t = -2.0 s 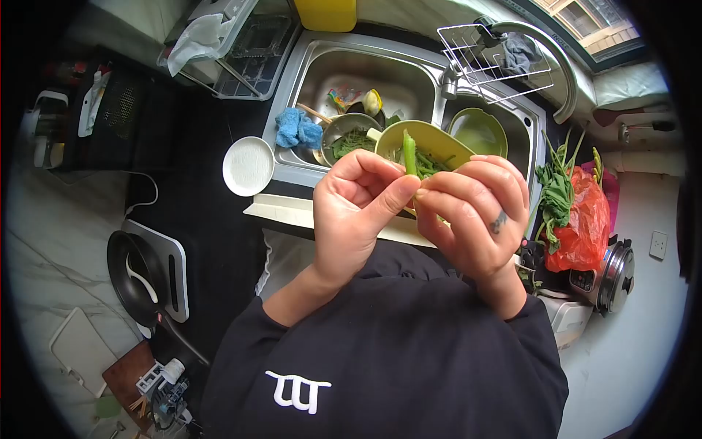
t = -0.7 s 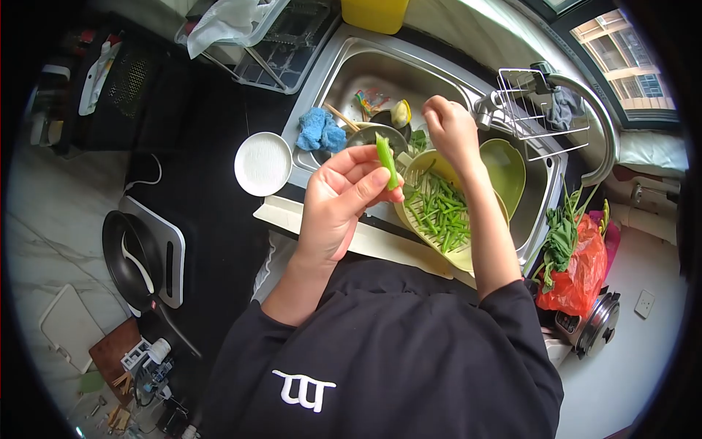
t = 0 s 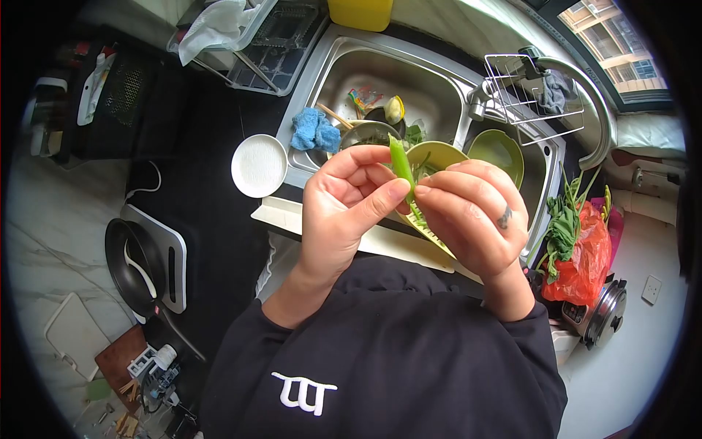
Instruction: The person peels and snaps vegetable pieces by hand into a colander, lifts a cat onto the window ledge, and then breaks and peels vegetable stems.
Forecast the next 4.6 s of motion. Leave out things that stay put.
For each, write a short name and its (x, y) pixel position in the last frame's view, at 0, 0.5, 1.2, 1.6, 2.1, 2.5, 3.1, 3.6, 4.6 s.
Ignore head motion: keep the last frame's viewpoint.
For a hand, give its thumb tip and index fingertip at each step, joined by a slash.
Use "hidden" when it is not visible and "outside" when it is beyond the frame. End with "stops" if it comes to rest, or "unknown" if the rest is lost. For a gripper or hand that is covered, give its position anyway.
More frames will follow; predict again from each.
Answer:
short green vegetable stem: (401, 167) (410, 170) (414, 196) (418, 179) (400, 188) (408, 197) (418, 207) (431, 207) (428, 215)
left hand: (399, 184)/(394, 151) (408, 189)/(400, 152) (403, 216)/(409, 178) (415, 210)/(409, 170) (396, 203)/(406, 182) (403, 212)/(412, 189) (416, 223)/(414, 202) (425, 232)/(427, 203) (423, 230)/(432, 204)
right hand: (421, 201)/(427, 189) (426, 206)/(434, 196) (460, 109)/(467, 104) (431, 176)/(436, 165) (463, 162)/(466, 153) (438, 226)/(444, 211) (444, 236)/(446, 227) (441, 242)/(450, 235) (436, 211)/(448, 200)

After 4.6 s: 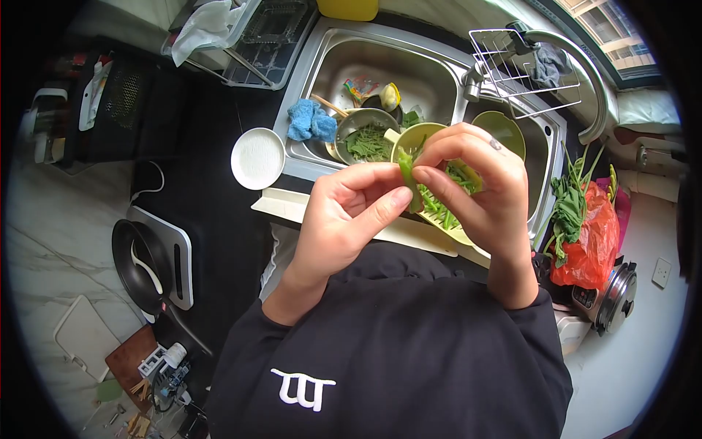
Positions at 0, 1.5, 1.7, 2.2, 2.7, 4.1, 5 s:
short green vegetable stem: (409, 181) (383, 180) (407, 175) hidden hidden hidden hidden
white cat: hidden (212, 256) (212, 256) (212, 256) (162, 182) (142, 272) hidden
left hand: (404, 197)/(414, 171) (384, 181)/(401, 184) (406, 185)/(405, 175) (406, 205)/(398, 184) (138, 148)/(141, 160) (84, 266)/(102, 219) unknown
right hand: (417, 177)/(428, 164) (380, 72)/(375, 60) (420, 85)/(415, 82) (456, 120)/(454, 122) (206, 193)/(206, 178) (108, 164)/(97, 179) unknown

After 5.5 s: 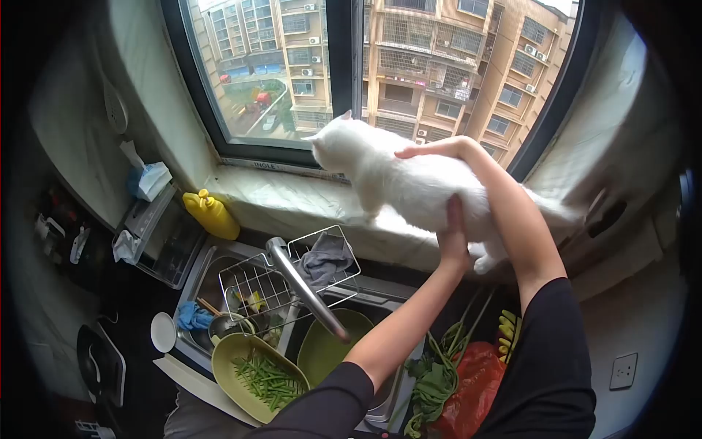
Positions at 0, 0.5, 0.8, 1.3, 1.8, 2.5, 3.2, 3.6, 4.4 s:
white cat: (422, 187) (390, 186) (365, 186) (346, 178) (346, 178) (346, 178) hidden hidden hidden
left hand: (448, 197)/(446, 194) (407, 191)/(420, 194) (388, 191)/(399, 198) (429, 303)/(439, 308) (346, 338)/(342, 338) (367, 359)/(370, 359) (325, 411)/(326, 406) (196, 327)/(190, 316) (218, 390)/(225, 383)
right hand: (394, 158)/(400, 169) (382, 181)/(395, 178) (389, 148)/(383, 156) (471, 224)/(456, 223) (348, 344)/(351, 338) (378, 338)/(374, 332) (372, 386)/(392, 364) (335, 395)/(342, 391) (243, 389)/(250, 390)

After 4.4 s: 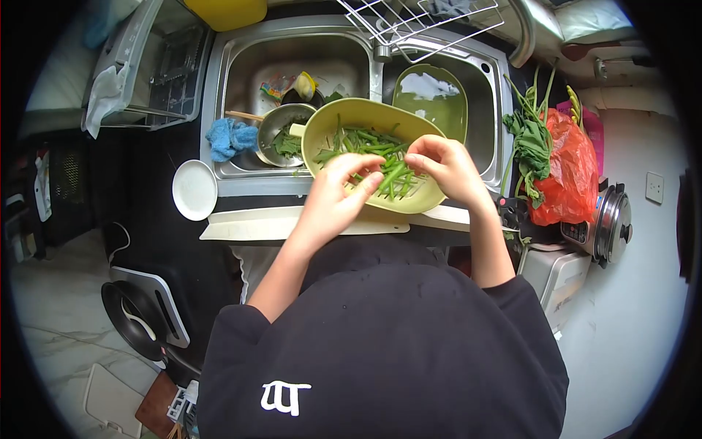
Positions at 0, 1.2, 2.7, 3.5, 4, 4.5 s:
long green vegetable stem: (392, 177) (348, 203) (281, 185) (299, 198) (313, 211) (278, 200)
left hand: (380, 177)/(381, 163) (348, 228)/(362, 201) (287, 210)/(314, 178) (311, 226)/(316, 185) (326, 245)/(332, 204) (304, 221)/(314, 196)
right hand: (407, 160)/(411, 161) (391, 232)/(394, 227) (354, 201)/(333, 192) (350, 228)/(338, 221) (377, 163)/(378, 157) (368, 202)/(353, 193)

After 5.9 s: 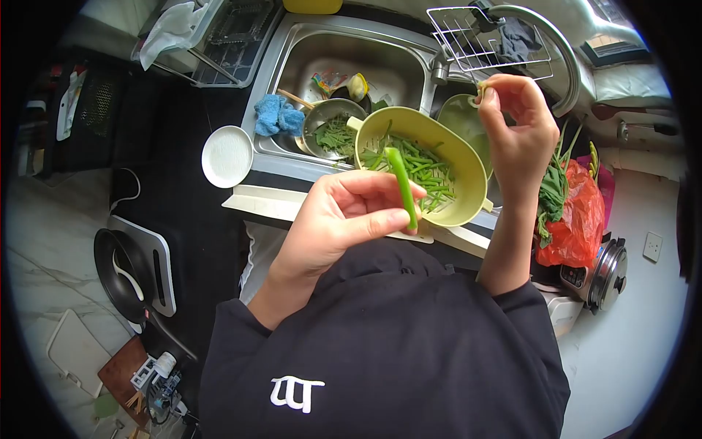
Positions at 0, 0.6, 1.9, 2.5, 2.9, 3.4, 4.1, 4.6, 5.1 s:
long green vegetable stem: (404, 187) (377, 172) (367, 176) (355, 164) (361, 166) (364, 181) (283, 142) (283, 137) (295, 136)
left hand: (403, 219)/(417, 189) (395, 204)/(399, 174) (377, 213)/(384, 183) (368, 192)/(362, 160) (370, 196)/(370, 164) (369, 208)/(378, 183) (288, 156)/(297, 139) (288, 151)/(293, 135) (303, 154)/(300, 136)
right hand: (485, 92)/(490, 87) (421, 201)/(420, 194) (439, 84)/(445, 77) (398, 190)/(397, 181) (400, 196)/(397, 185) (411, 116)/(416, 110) (320, 90)/(310, 84) (330, 162)/(320, 151) (336, 161)/(332, 152)

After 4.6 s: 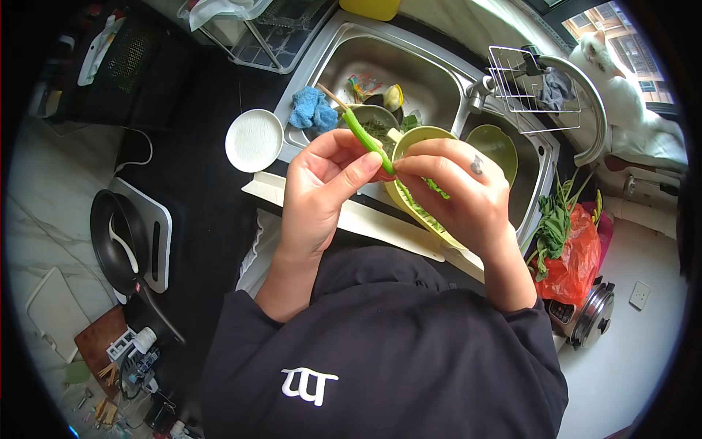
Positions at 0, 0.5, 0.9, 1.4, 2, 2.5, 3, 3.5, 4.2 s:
long green vegetable stem: (367, 140) (380, 143) (398, 170) (370, 140) (379, 152) (392, 155) (406, 165) (378, 158) (425, 154)
left hand: (371, 157)/(375, 141) (386, 163)/(383, 144) (392, 191)/(402, 171) (369, 159)/(378, 137) (386, 174)/(386, 149) (397, 179)/(396, 153) (413, 188)/(420, 163) (385, 180)/(392, 142) (425, 172)/(425, 153)
right hand: (406, 177)/(406, 165) (412, 177)/(417, 169) (456, 98)/(464, 93) (425, 154)/(419, 143) (413, 186)/(419, 172) (422, 192)/(424, 173) (453, 156)/(460, 150) (432, 37)/(420, 33) (420, 62)/(413, 42)

